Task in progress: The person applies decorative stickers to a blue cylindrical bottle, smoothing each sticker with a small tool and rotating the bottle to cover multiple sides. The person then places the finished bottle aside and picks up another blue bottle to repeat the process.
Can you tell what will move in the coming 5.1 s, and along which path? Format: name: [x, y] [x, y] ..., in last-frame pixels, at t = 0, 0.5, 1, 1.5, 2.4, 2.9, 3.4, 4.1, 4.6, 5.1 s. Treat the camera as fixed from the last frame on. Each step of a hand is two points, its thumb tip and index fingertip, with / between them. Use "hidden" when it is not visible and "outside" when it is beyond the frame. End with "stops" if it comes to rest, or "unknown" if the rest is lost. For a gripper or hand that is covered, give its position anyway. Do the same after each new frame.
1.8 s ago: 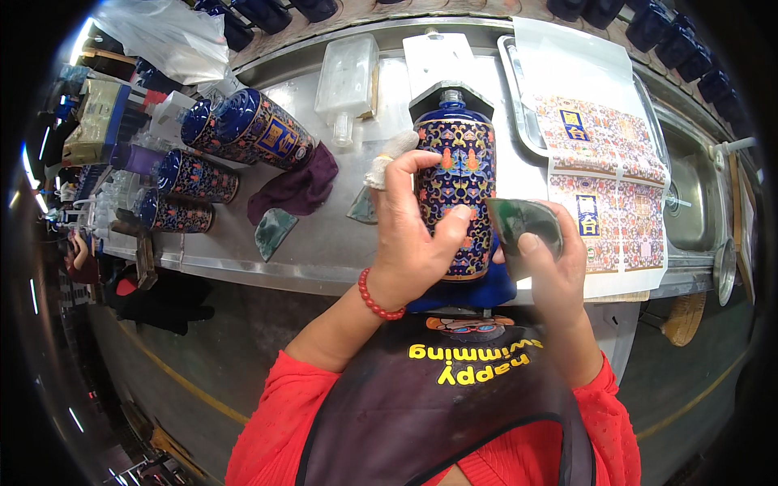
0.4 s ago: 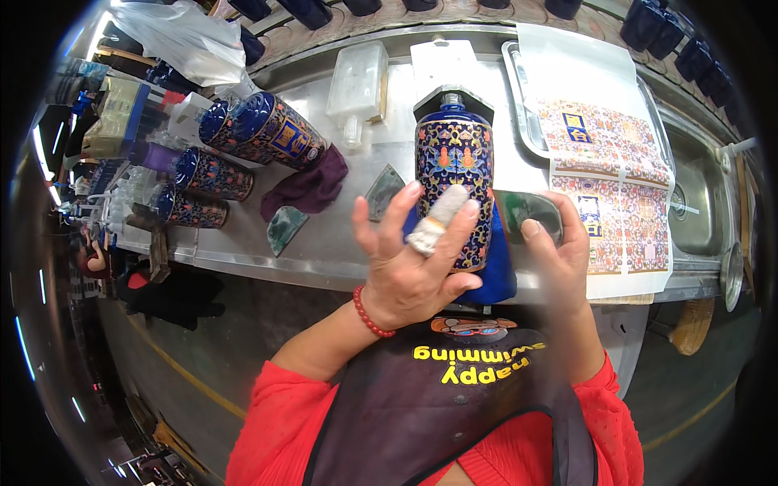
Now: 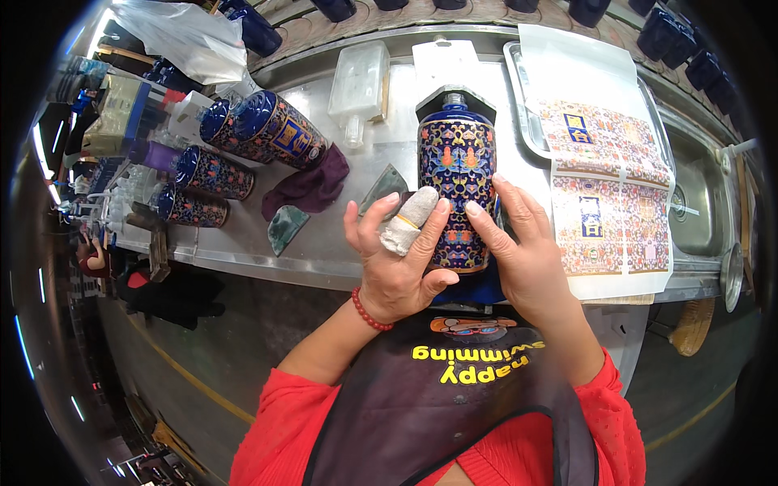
green fan-shaped scraper: [526, 232] [519, 253] [512, 273] [501, 274] [482, 276] [486, 283] [471, 278] [282, 225] [290, 222] [290, 222]
black rectangular squeegee: hidden hidden [530, 230] [530, 230] [530, 230] hidden hidden [530, 218] [552, 238] [489, 238]
left hand: [463, 280]/[441, 206] [466, 292]/[452, 203] [449, 310]/[449, 259] [446, 292]/[453, 263] [445, 297]/[445, 262] [448, 277]/[425, 224] [451, 312]/[434, 247] [356, 242]/[330, 205] [442, 274]/[472, 275] [439, 286]/[463, 281]
right hand: [496, 240]/[471, 205] [519, 233]/[495, 190] [509, 269]/[499, 240] [509, 276]/[488, 254] [497, 289]/[489, 279] [489, 286]/[483, 269] [470, 288]/[480, 258] [528, 255]/[528, 218] [557, 238]/[559, 220] [496, 251]/[492, 238]

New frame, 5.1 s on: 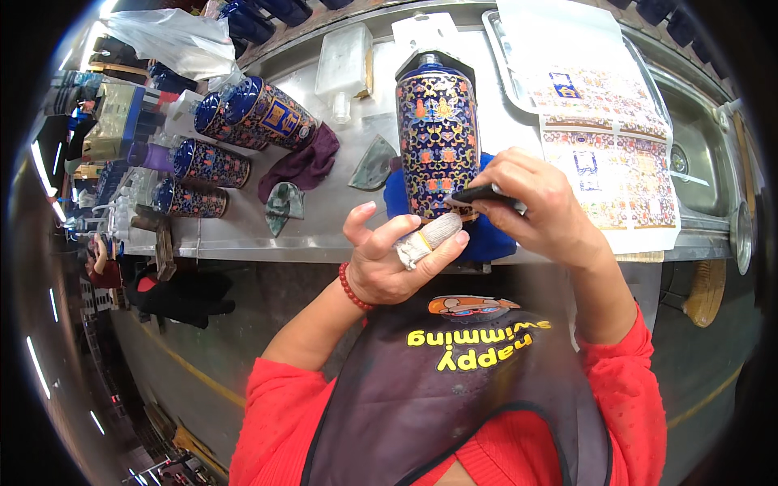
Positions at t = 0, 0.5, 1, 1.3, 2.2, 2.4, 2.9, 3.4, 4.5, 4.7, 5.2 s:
blue bottle with floral decals: [438, 140] [441, 147] [443, 150] [446, 148] [441, 148] [440, 147] [446, 153] [235, 215] [209, 213] [205, 220] [205, 220]
black rectangular squeegee: [481, 196] [465, 161] [459, 180] [462, 185] [469, 269] [506, 221] [542, 222] [546, 197] [524, 189] [539, 182] [605, 143]
left hand: [433, 248]/[457, 240] [447, 230]/[397, 163] [451, 233]/[398, 161] [449, 233]/[399, 160] [430, 118]/[429, 87] [404, 90]/[437, 84] [438, 62]/[450, 74] [144, 213]/[164, 190] [166, 210]/[158, 212] [200, 218]/[183, 214] [314, 196]/[303, 179]
right hand: [488, 206]/[481, 190] [468, 168]/[466, 156] [475, 181]/[461, 169] [477, 191]/[465, 174] [487, 257]/[478, 243] [502, 226]/[504, 202] [532, 229]/[537, 211] [530, 204]/[532, 188] [507, 192]/[508, 167] [530, 177]/[520, 144] [594, 120]/[573, 95]

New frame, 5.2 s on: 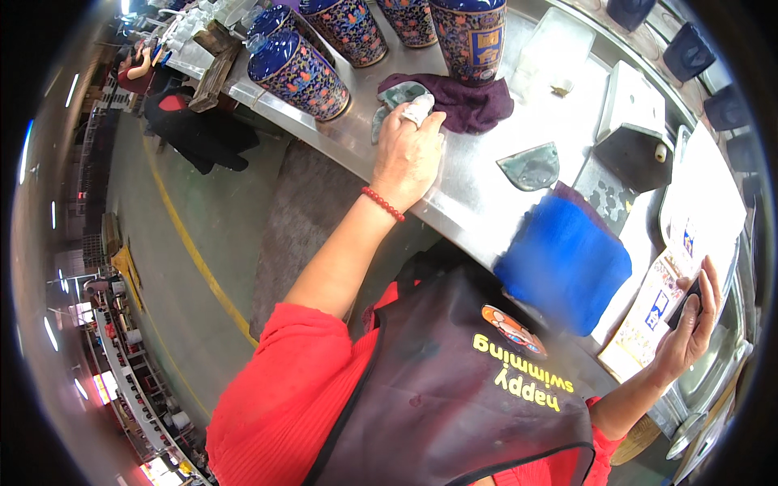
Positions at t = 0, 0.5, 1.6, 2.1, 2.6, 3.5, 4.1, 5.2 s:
black rectangular squeegee: [684, 309] [729, 160] hidden [642, 281] hidden hidden hidden hidden
glossy blue bottle: hidden hidden hidden [609, 250] [622, 235] [617, 220] [628, 220] [630, 221]
floral decal with blue label: [689, 245] [689, 245] [689, 245] [689, 245] [689, 245] [679, 236] stops
left hand: [441, 136]/[443, 113] [477, 137]/[481, 101] [596, 171]/[595, 81] [635, 216]/[636, 212] [640, 210]/[630, 187] [631, 194]/[612, 147] [633, 200]/[616, 155] [634, 205]/[615, 148]
right hand: [698, 298]/[703, 270] [728, 148]/[726, 120] unknown

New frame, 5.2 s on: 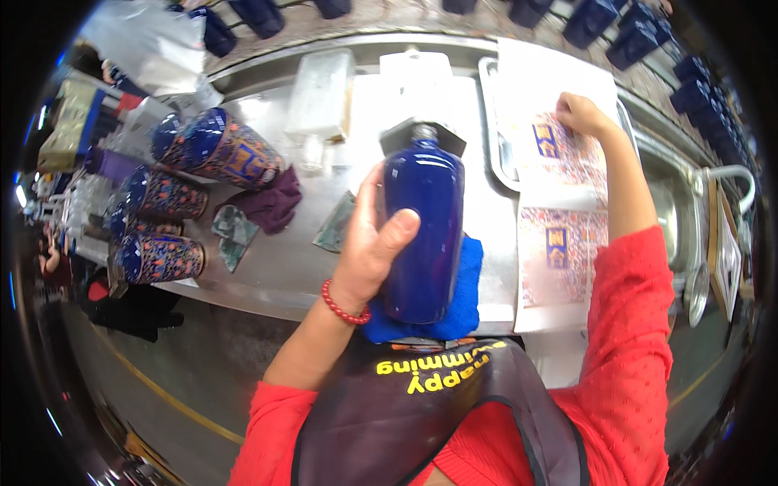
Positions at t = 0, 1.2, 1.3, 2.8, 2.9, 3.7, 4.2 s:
floral decal with blue label: [557, 145] [550, 129] [552, 128] [531, 317] [519, 337] [425, 242] [427, 235]
left hand: [413, 214]/[393, 158] [401, 294]/[359, 211] [393, 294]/[366, 219] [460, 327]/[389, 255] [468, 322]/[403, 258] [393, 169]/[384, 172] [391, 201]/[358, 149]
right hand: [555, 115]/[558, 110] [569, 103]/[572, 101] [571, 101]/[573, 99] [609, 184]/[642, 208] [604, 207]/[638, 235] [475, 170]/[494, 172] [487, 179]/[493, 151]

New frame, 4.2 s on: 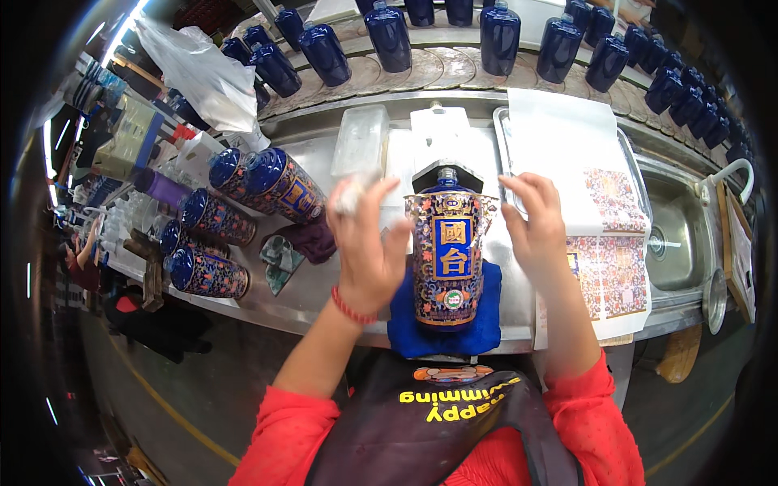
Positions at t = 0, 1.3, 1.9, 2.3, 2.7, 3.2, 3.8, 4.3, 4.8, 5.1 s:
left hand: [421, 226]/[395, 187] [440, 291]/[422, 217] [448, 293]/[424, 215] [434, 280]/[427, 209] [446, 298]/[434, 216] [441, 321]/[437, 225] [439, 326]/[438, 226] unknown
right hand: [500, 210]/[503, 186] [474, 281]/[485, 223] [469, 274]/[483, 212] [470, 284]/[482, 213] [468, 298]/[476, 222] [467, 325]/[478, 228] [467, 328]/[480, 229] [468, 331]/[482, 230] [471, 326]/[481, 228] [474, 314]/[487, 216]

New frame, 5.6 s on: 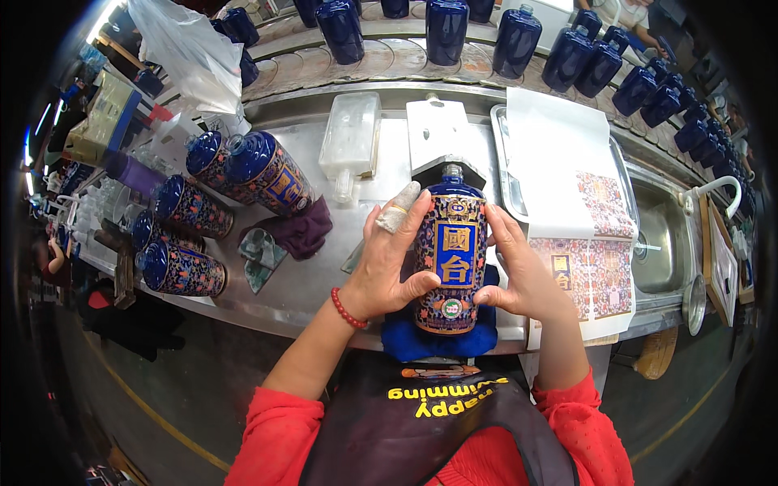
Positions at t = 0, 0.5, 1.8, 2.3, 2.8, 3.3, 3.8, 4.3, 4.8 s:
black rectangular squeegee: hidden hidden [501, 269] [501, 265] [484, 307] [463, 351] [506, 295] [464, 345] [508, 302]
floral decal with blue label: [453, 260] [453, 260] [457, 252] [455, 251] [461, 250] [463, 256] [465, 253] [462, 253] [462, 242]
left hand: [441, 288]/[425, 197] [441, 291]/[423, 193] [426, 317]/[416, 215] [427, 320]/[410, 211] [439, 331]/[392, 240] [437, 335]/[398, 242] [447, 317]/[405, 238] [431, 309]/[402, 246] [482, 359]/[457, 274]
right hand: [470, 309]/[485, 206] [469, 311]/[486, 202] [475, 329]/[493, 205] [480, 309]/[497, 212] [454, 314]/[460, 315] [475, 333]/[467, 330] [494, 306]/[499, 291] [473, 347]/[472, 335] [509, 292]/[513, 277]

